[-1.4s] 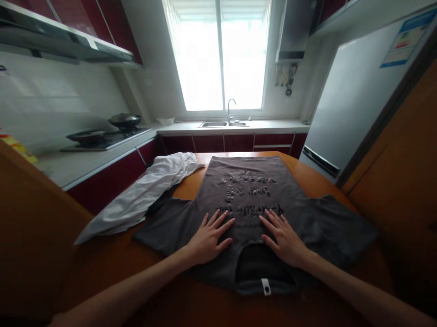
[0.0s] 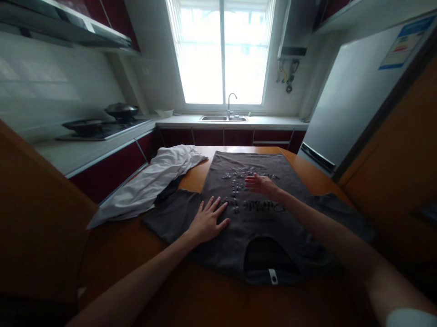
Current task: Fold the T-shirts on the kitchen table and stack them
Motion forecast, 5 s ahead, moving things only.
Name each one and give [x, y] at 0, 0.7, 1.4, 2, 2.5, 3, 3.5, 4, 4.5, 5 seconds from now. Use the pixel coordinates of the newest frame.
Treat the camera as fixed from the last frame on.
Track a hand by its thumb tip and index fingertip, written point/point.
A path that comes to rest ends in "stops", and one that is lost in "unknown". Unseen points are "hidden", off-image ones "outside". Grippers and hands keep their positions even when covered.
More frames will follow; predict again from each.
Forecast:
left hand: [229, 220]/[228, 203] [228, 221]/[228, 202] [228, 221]/[228, 202] [227, 221]/[228, 202] [229, 219]/[230, 202] [253, 289]/[256, 277] [250, 260]/[260, 253] [248, 267]/[256, 236] unknown
right hand: [254, 174]/[248, 179] [232, 146]/[227, 149] [236, 159]/[241, 156] [263, 154]/[267, 153] [270, 170]/[269, 164] [298, 281]/[289, 275] [300, 255]/[292, 248] [268, 216]/[267, 203] [255, 210]/[254, 199] [255, 214]/[252, 203]

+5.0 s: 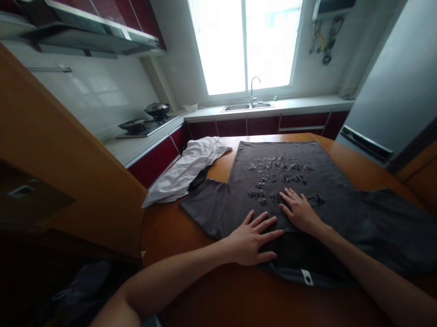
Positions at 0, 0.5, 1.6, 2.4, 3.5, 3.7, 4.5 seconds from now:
right hand: [282, 204]/[279, 193] [282, 204]/[279, 193] [281, 204]/[279, 193] [283, 204]/[280, 194] [282, 204]/[280, 194] [282, 203]/[280, 193] [265, 200]/[257, 200]

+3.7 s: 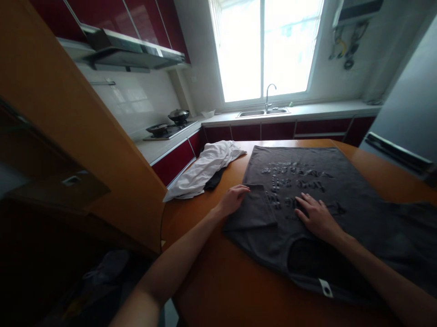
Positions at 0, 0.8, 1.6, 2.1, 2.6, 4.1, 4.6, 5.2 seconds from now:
left hand: [246, 194]/[252, 193] [241, 188]/[246, 186] [258, 212]/[265, 196] [259, 209]/[265, 194] [258, 207]/[260, 194] [256, 203]/[259, 191] [264, 219]/[269, 202] [265, 221]/[270, 202]
right hand: [298, 208]/[295, 198] [280, 202]/[272, 202] [262, 187]/[263, 185] [266, 182]/[267, 180] [276, 210]/[276, 210] [275, 211]/[271, 208] [276, 210]/[272, 212] [277, 211]/[273, 212]

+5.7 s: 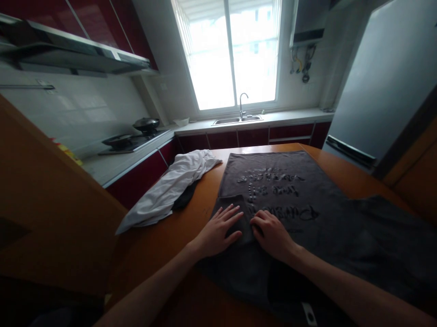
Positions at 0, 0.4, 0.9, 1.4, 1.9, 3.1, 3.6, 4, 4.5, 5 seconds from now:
left hand: [241, 235]/[246, 214] [242, 238]/[246, 216] [233, 222]/[236, 211] [201, 270]/[197, 261] [229, 223]/[235, 219] [222, 210]/[230, 207] [248, 212]/[247, 198] [244, 207]/[245, 195] [243, 202]/[243, 192] [243, 207]/[245, 196]
right hand: [255, 227]/[250, 228] [251, 233]/[244, 220] [251, 235]/[244, 220] [251, 235]/[245, 222] [255, 226]/[255, 225] [260, 230]/[253, 231] [259, 231]/[251, 233] [253, 228]/[246, 213] [251, 235]/[245, 217] [250, 235]/[245, 217]

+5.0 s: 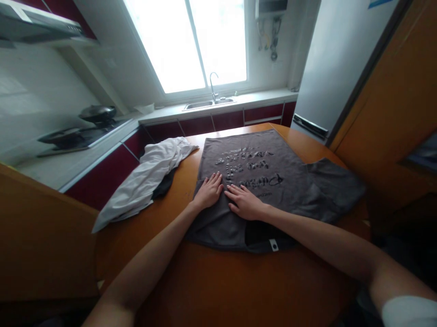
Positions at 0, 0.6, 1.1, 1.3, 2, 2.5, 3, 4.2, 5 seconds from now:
right hand: [229, 206]/[224, 193] [229, 194]/[225, 183] [308, 187]/[304, 174] [312, 190]/[312, 175] unknown

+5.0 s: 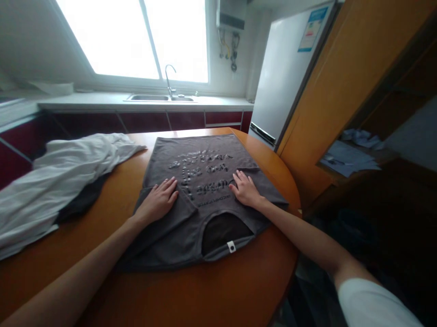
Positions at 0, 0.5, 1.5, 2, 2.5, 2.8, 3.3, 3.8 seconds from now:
right hand: [230, 185]/[233, 174] [236, 180]/[237, 170] [245, 174]/[251, 166] [242, 177]/[252, 169] [239, 177]/[245, 168] [235, 181]/[239, 171] [238, 180]/[242, 171] [244, 176]/[250, 169]

